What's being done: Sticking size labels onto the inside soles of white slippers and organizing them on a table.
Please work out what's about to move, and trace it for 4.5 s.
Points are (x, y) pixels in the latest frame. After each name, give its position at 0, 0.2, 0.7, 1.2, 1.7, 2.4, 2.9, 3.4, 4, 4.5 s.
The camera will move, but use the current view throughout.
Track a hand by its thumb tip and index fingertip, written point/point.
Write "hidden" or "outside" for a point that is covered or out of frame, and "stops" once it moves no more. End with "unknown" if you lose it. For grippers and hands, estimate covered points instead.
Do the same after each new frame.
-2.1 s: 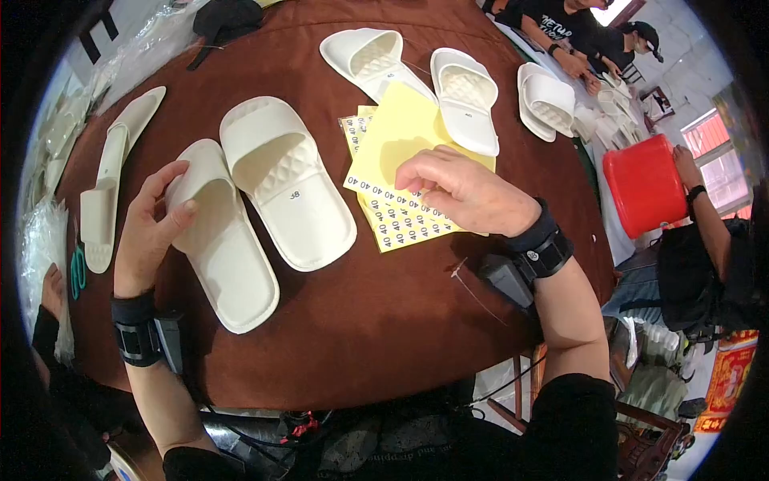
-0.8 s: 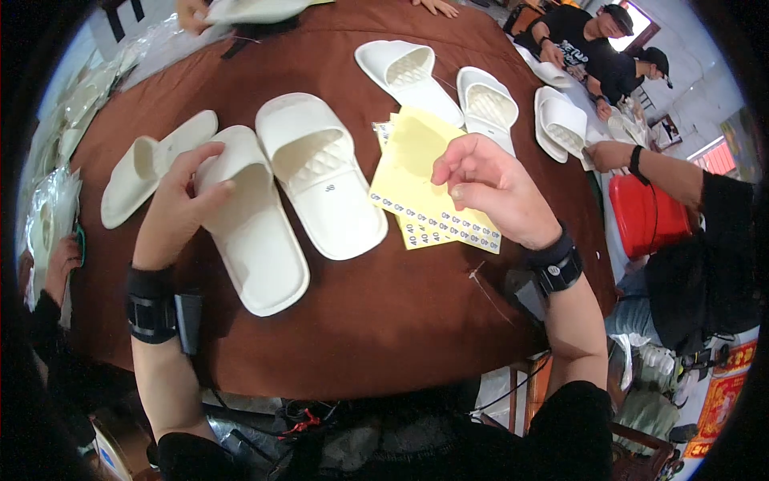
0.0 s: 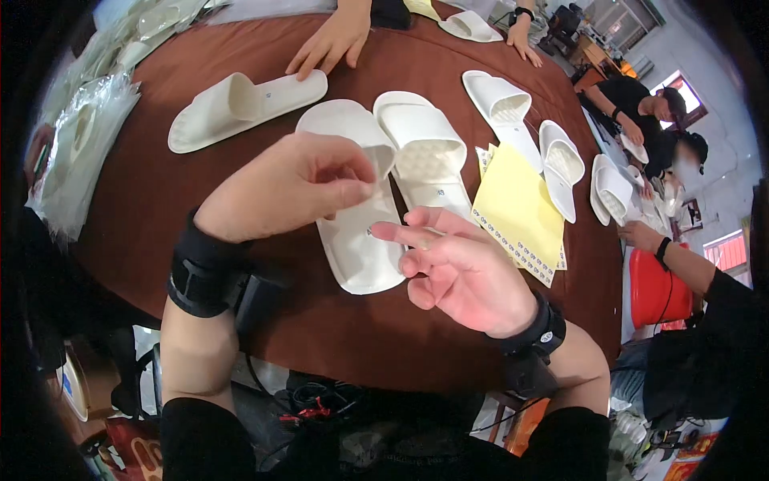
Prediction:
left hand: (361, 189)/(360, 185) (365, 211)/(365, 200) (367, 225)/(360, 213) (360, 220)/(359, 208) (368, 226)/(360, 210) (362, 221)/(362, 208) (361, 218)/(362, 208) (372, 174)/(368, 177) (355, 133)/(356, 142) (314, 102)/(317, 103)
right hand: (427, 241)/(412, 221) (431, 239)/(410, 215) (433, 254)/(413, 224) (421, 259)/(400, 226) (419, 261)/(399, 230) (407, 262)/(385, 231) (413, 265)/(390, 234) (412, 275)/(388, 242) (403, 284)/(384, 243) (428, 268)/(404, 234)

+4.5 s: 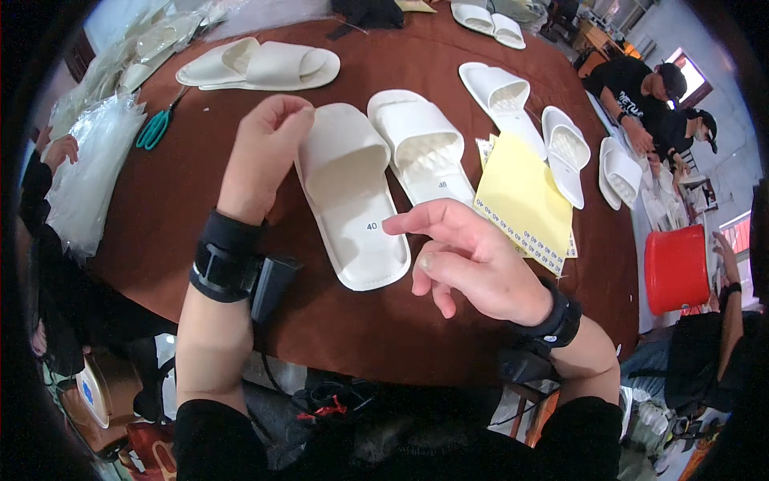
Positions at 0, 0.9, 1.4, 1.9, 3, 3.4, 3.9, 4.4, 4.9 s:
white slipper: (352, 197) (357, 204) (358, 149) (336, 98) (464, 60) (601, 117) (601, 127) (601, 138) (601, 138)
white slipper: (423, 154) (418, 168) (477, 127) (507, 76) (524, 109) (615, 147) (612, 153) (609, 160) (609, 160)
small size 40 sticker: (371, 226) (385, 234) (393, 158) (379, 75) hidden hidden hidden hidden hidden
left hand: (309, 111)/(313, 111) (317, 142)/(317, 155) (289, 114)/(295, 123) (273, 106)/(280, 112) (273, 103)/(284, 94) (297, 103)/(307, 99) (294, 111)/(304, 105) (295, 108)/(306, 104) (307, 111)/(319, 106)
right hand: (428, 263)/(403, 230) (399, 143)/(395, 108) (462, 105)/(478, 54) (557, 63)/(573, 40) (571, 112)/(569, 92) (642, 171)/(644, 161) (578, 101)/(580, 83) (356, 70)/(364, 73) (328, 73)/(332, 77)

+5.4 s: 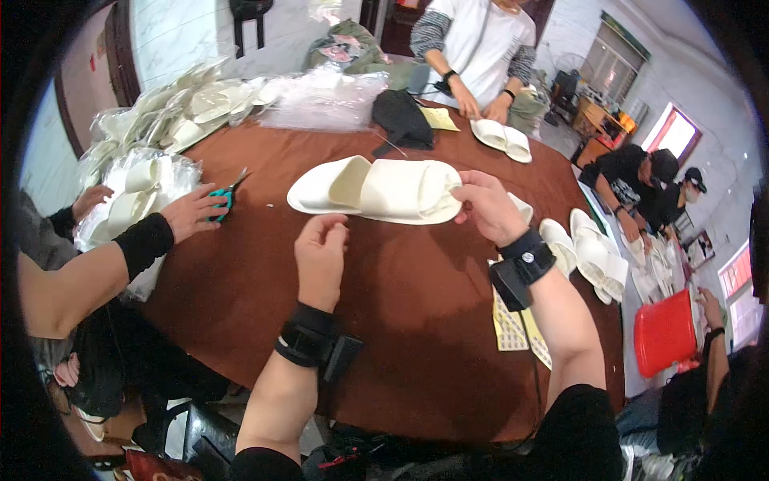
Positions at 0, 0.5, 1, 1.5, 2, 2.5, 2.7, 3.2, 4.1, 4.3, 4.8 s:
white slipper: (346, 188) (494, 275) (476, 307) (437, 331) (416, 348) (430, 352) (420, 328) (435, 244) (392, 274) (402, 274) (402, 274)
white slipper: (401, 192) (544, 284) (568, 312) (542, 295) (487, 326) (493, 337) (491, 318) (482, 317) (462, 276) stops
left hand: (341, 225)/(345, 218) (429, 307)/(451, 290) (427, 347)/(442, 340) (439, 332)/(431, 318) (448, 334)/(438, 326) (449, 355)/(434, 344) (439, 333)/(429, 317) (420, 249)/(436, 242) (365, 324)/(363, 297) (378, 323)/(378, 299) (397, 323)/(403, 301)
right hand: (454, 192)/(445, 183) (571, 287)/(561, 271) (607, 311)/(602, 290) (587, 321)/(582, 303) (518, 364)/(514, 342) (532, 375)/(522, 358) (542, 379)/(534, 366) (581, 351)/(577, 338) (561, 336)/(556, 324) (549, 328)/(544, 317) (537, 339)/(533, 327)

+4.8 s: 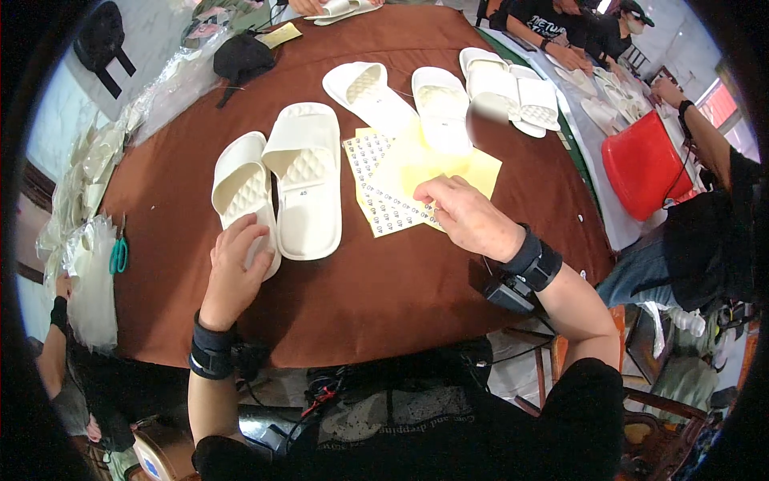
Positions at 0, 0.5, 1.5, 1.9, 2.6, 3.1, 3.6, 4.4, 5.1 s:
small size 40 sticker: hidden hidden (439, 212) (429, 205) (244, 221) (247, 220) (253, 217) stops
left hand: (264, 254)/(262, 230) (251, 251)/(256, 234) (246, 247)/(253, 236) (249, 247)/(256, 233) (232, 225)/(235, 216) (244, 230)/(249, 220) (250, 234)/(256, 218) (251, 234)/(260, 219) (252, 241)/(260, 227)
right hand: (440, 209)/(424, 197) (439, 211)/(424, 199) (446, 214)/(430, 197) (443, 214)/(431, 191) (274, 222)/(272, 212) (280, 221)/(278, 206) (277, 223)/(274, 206) (287, 179)/(279, 166) (289, 178)/(280, 158)

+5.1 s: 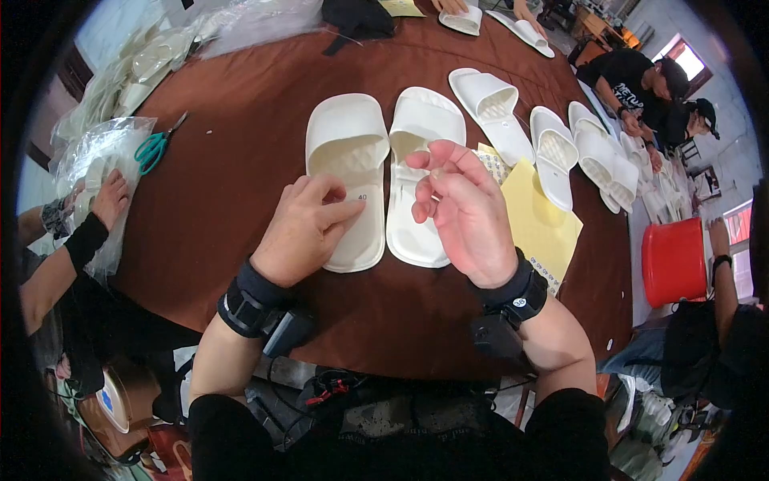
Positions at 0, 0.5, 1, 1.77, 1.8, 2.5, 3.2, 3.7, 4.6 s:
white slipper: (348, 179) (348, 179) (348, 179) (348, 179) (348, 179) (348, 179) (348, 179) (325, 195) (327, 198)
white slipper: (423, 174) (423, 174) (423, 174) (423, 174) (423, 174) (423, 174) (423, 174) (402, 211) (516, 317)
small size 40 sticker: (362, 197) (362, 197) (362, 197) (362, 197) (362, 197) (362, 197) (362, 197) (340, 209) (342, 213)
left hand: (343, 218)/(358, 206) (340, 215)/(357, 207) (333, 210)/(351, 202) (304, 179)/(319, 174) (303, 178)/(318, 174) (295, 174)/(309, 167) (304, 173)/(312, 163) (300, 171)/(291, 149) (293, 178)/(293, 141)
right hand: (438, 176)/(432, 149) (434, 178)/(427, 149) (432, 177)/(422, 151) (420, 189)/(413, 163) (420, 186)/(412, 162) (418, 190)/(407, 164) (424, 127)/(428, 85) (390, 181)/(383, 123) (517, 287)/(530, 198)

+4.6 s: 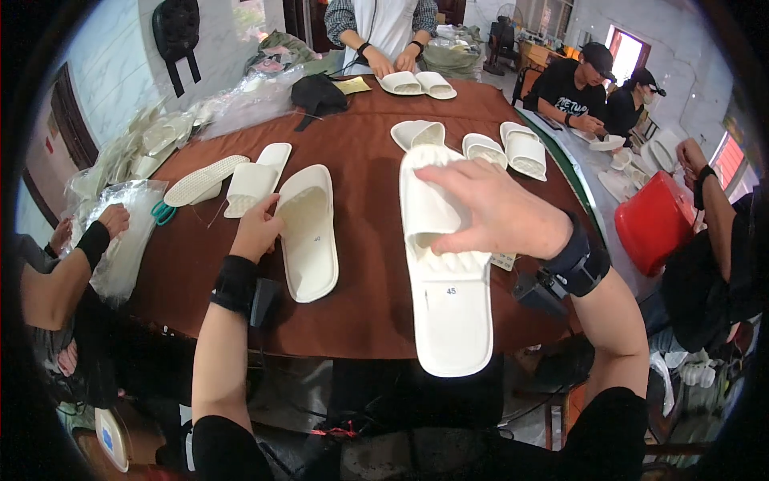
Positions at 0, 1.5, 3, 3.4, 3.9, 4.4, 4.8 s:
white slipper: (306, 232) (343, 289) (352, 305) (351, 305) (396, 288) (439, 279) (483, 189)
white slipper: (447, 262) (490, 274) (423, 301) (422, 302) (476, 291) (513, 286) (550, 224)
small size 40 sticker: (317, 238) (368, 287) hidden hidden hidden hidden hidden
left hand: (280, 220)/(278, 195) (303, 296)/(276, 250) (322, 327)/(318, 299) (318, 327)/(317, 304) (362, 311)/(366, 287) (401, 300)/(403, 278) (364, 267)/(369, 244)
right hand: (443, 242)/(429, 173) (544, 240)/(535, 214) (441, 327)/(426, 298) (447, 318)/(429, 294) (530, 292)/(508, 270) (575, 287)/(548, 267) (624, 244)/(605, 226)

